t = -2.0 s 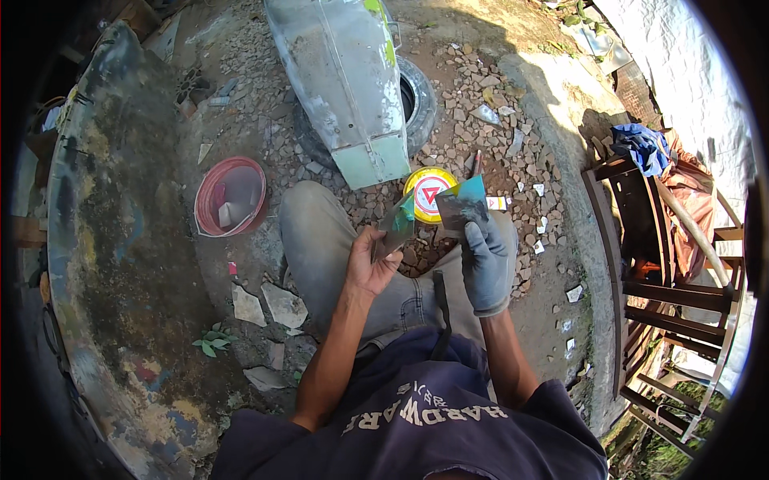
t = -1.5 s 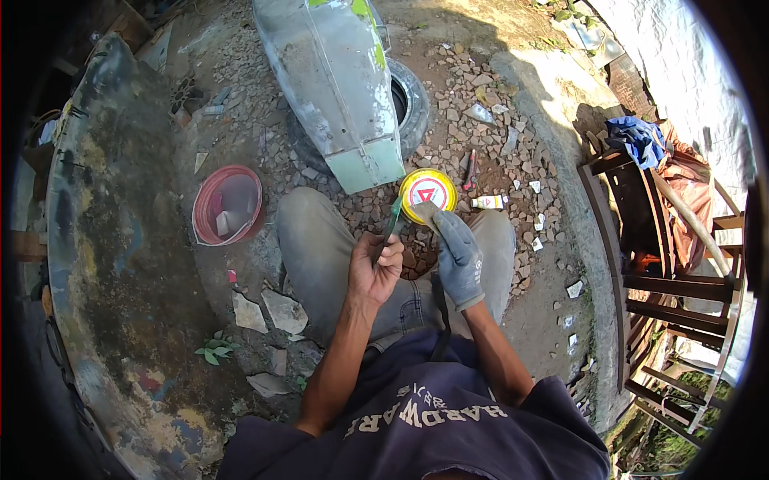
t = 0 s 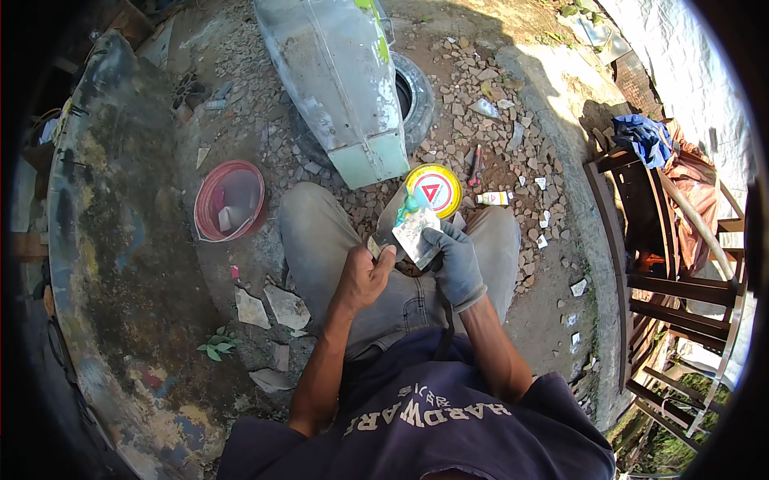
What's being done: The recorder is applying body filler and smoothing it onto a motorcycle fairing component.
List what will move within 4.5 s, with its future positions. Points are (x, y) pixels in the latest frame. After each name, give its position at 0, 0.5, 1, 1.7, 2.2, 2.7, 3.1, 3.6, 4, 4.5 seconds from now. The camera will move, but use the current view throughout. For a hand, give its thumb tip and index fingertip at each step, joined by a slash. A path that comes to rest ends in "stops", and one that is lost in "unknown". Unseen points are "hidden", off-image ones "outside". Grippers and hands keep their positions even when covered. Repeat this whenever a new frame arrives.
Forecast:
metal putty scraper with folded grip edge: (388, 220) (393, 220) (394, 221) (390, 232) (390, 231) (380, 207) (386, 228) (380, 210) (379, 216) (368, 229)
flat rectangular metal putty scraper: (417, 234) (436, 206) (430, 219) (423, 220) (440, 213) (439, 219) (418, 210) (396, 214) (413, 217) (411, 220)
left hand: (392, 248)/(392, 254) (391, 241)/(396, 241) (398, 238)/(400, 242) (357, 235)/(357, 235) (357, 233)/(373, 227) (375, 226)/(379, 208) (392, 239)/(393, 224) (390, 231)/(390, 232) (382, 235)/(384, 242) (341, 238)/(345, 235)
right hand: (428, 228)/(422, 220) (445, 225)/(443, 203) (437, 228)/(428, 208) (452, 228)/(436, 215) (475, 233)/(447, 219) (454, 227)/(447, 215) (433, 214)/(422, 196) (413, 243)/(402, 217) (426, 227)/(418, 209) (435, 233)/(416, 214)

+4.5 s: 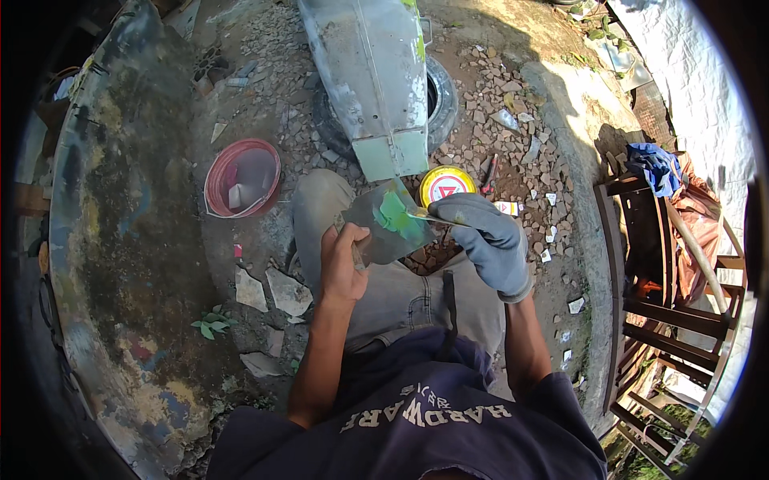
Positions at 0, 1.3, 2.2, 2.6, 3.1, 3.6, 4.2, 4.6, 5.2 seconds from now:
metal putty scraper with folded grip edge: (387, 223) (389, 207) (391, 220) (373, 198) (388, 217) (389, 207) (387, 204) (379, 207) (389, 226)
flat rectangular metal putty scraper: (435, 217) (423, 222) (431, 212) (480, 214) (418, 210) (428, 210) (414, 205) (413, 213) (429, 210)
left hand: (359, 228)/(363, 225) (387, 228)/(389, 210) (365, 223)/(365, 223) (357, 211)/(362, 190) (387, 233)/(386, 217) (389, 231)/(389, 223) (395, 228)/(396, 224) (375, 224)/(376, 213) (368, 226)/(374, 221)
right hand: (457, 233)/(441, 212) (434, 224)/(427, 203) (458, 237)/(437, 215) (488, 230)/(482, 211) (435, 214)/(425, 198) (435, 225)/(433, 196) (422, 234)/(414, 207) (432, 228)/(421, 209) (466, 237)/(437, 219)

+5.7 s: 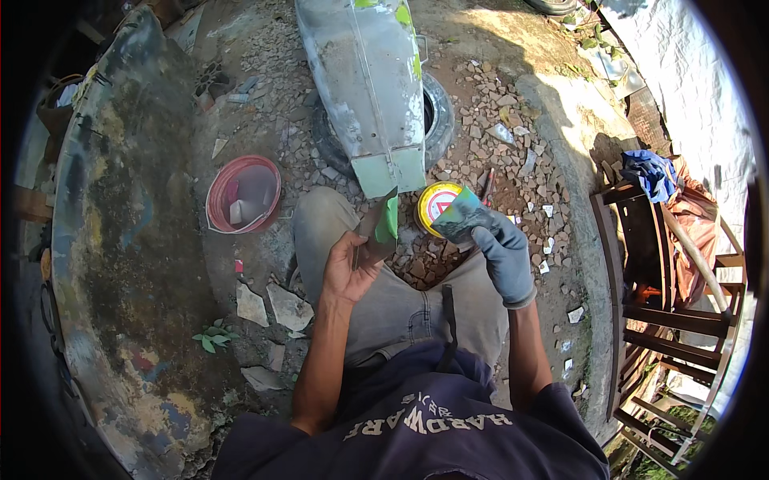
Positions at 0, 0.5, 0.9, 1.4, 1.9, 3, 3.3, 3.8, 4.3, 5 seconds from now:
metal putty scraper with folded grip edge: (379, 228) (388, 230) (389, 222) (404, 232) (399, 234) (397, 233) (399, 236) (408, 240) (402, 230) (407, 229)
flat rectangular metal putty scraper: (463, 217) (433, 251) (428, 225) (423, 223) (439, 227) (453, 215) (441, 217) (449, 206) (437, 223) (440, 229)
left hand: (360, 236)/(374, 224) (371, 229)/(386, 222) (374, 226)/(374, 230) (386, 239)/(390, 234) (382, 237)/(385, 234) (382, 237)/(388, 236) (387, 240)/(395, 244) (395, 245)/(396, 248) (387, 239)/(384, 239) (391, 239)/(390, 237)
right hand: (473, 236)/(468, 219) (444, 253)/(436, 247) (441, 234)/(433, 224) (437, 241)/(432, 221) (463, 247)/(454, 228) (465, 226)/(460, 218) (452, 227)/(450, 220) (455, 221)/(456, 211) (439, 246)/(443, 223) (450, 244)/(445, 223)

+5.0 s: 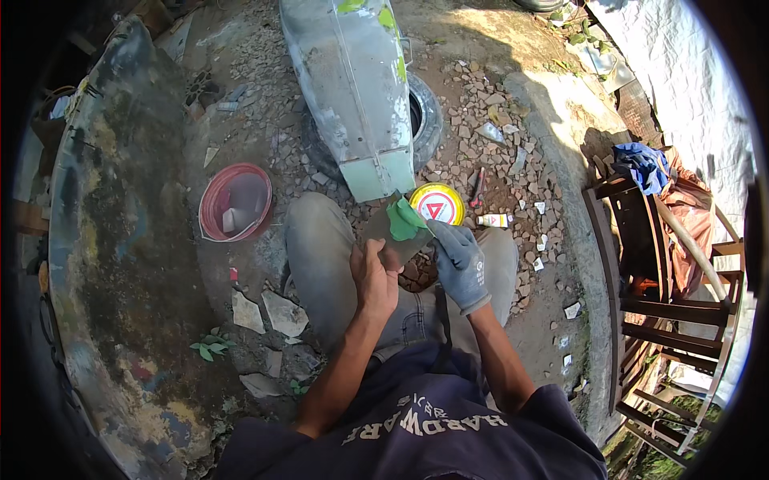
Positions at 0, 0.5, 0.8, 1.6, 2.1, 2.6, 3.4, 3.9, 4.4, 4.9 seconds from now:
metal putty scraper with folded grip edge: (395, 230) (370, 218) (378, 218) (379, 226) (378, 220) (375, 222) (376, 247) (386, 246) (382, 236) (352, 224)
flat rectangular metal putty scraper: (429, 229) (448, 240) (421, 247) (436, 208) (402, 221) (404, 229) (403, 231) (426, 227) (427, 213) (436, 237)
left hand: (380, 242)/(379, 239) (362, 232)/(349, 217) (374, 238)/(365, 219) (375, 244)/(376, 231) (384, 238)/(381, 222) (381, 240)/(377, 221) (360, 246)/(370, 241) (367, 245)/(377, 241) (363, 238)/(370, 238) (335, 232)/(337, 223)
right hand: (440, 243)/(434, 223) (460, 246)/(454, 232) (430, 250)/(423, 243) (451, 216)/(441, 199) (413, 252)/(406, 230) (418, 244)/(412, 224) (444, 252)/(414, 235) (472, 253)/(436, 233) (441, 228)/(432, 209) (455, 241)/(445, 221)

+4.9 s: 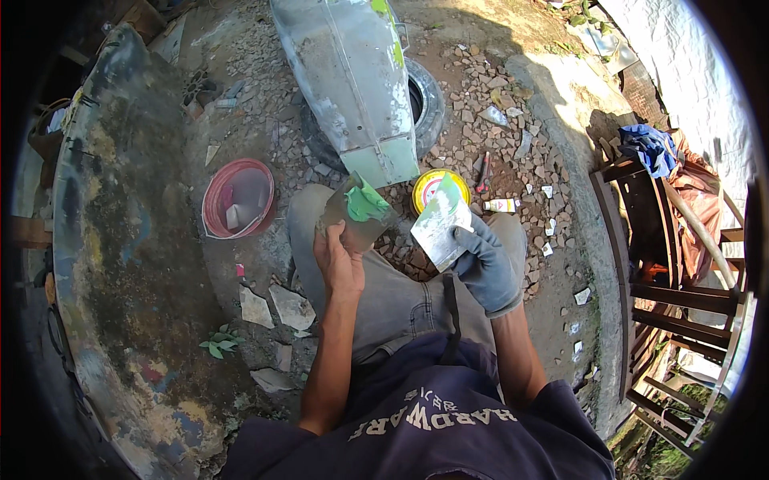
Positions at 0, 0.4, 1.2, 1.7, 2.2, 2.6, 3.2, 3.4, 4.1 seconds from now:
metal putty scraper with folded grip edge: (356, 214) (368, 216) (378, 222) (381, 212) (384, 215) (380, 219) (386, 234) (393, 232) (385, 222)
flat rectangular metal putty scraper: (442, 224) (425, 239) (434, 198) (400, 214) (403, 214) (400, 220) (421, 216) (431, 214) (471, 200)
left hand: (339, 222)/(341, 214) (358, 234)/(347, 219) (373, 241)/(370, 231) (388, 234)/(385, 229) (394, 235)/(391, 226) (382, 234)/(379, 224) (362, 233)/(374, 229) (367, 236)/(379, 233) (363, 230)/(375, 222)
right hand: (462, 228)/(450, 207) (437, 239)/(429, 232) (447, 208)/(433, 189) (424, 237)/(416, 217) (420, 236)/(414, 217) (422, 237)/(412, 219) (446, 237)/(429, 224) (457, 236)/(440, 220) (485, 218)/(477, 201)

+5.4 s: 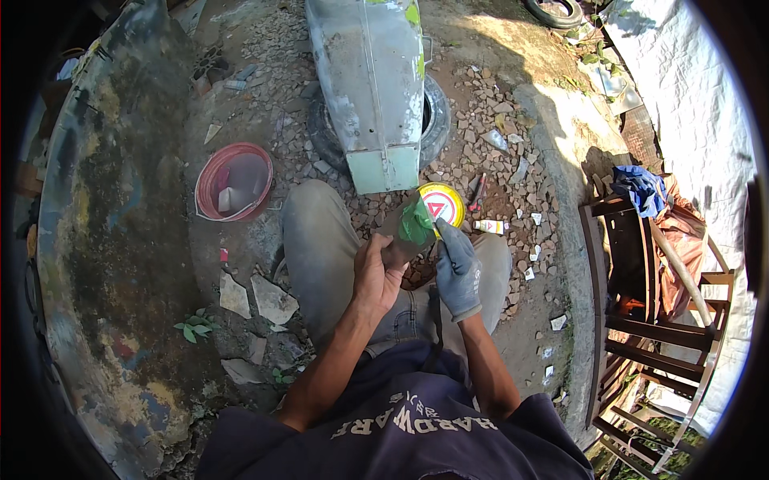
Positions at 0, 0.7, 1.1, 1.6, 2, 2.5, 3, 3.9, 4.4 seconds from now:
metal putty scraper with folded grip edge: (406, 232) (391, 223) (384, 233) (396, 224) (388, 224) (385, 225) (387, 244) (390, 222) (393, 231)
flat rectangular metal putty scraper: (436, 230) (431, 249) (414, 229) (422, 223) (407, 229) (406, 228) (418, 229) (449, 249) (423, 237)
left hand: (386, 235)/(387, 236) (385, 237)/(379, 226) (390, 249)/(387, 252) (398, 246)/(396, 244) (398, 247)/(396, 248) (391, 243)/(392, 241) (366, 240)/(373, 241) (381, 236)/(385, 220) (395, 250)/(394, 240)
right hand: (445, 246)/(443, 222) (444, 253)/(435, 245) (430, 233)/(421, 222) (433, 250)/(429, 225) (422, 250)/(416, 234) (421, 248)/(415, 230) (447, 248)/(429, 234) (463, 253)/(456, 240) (438, 238)/(429, 225)

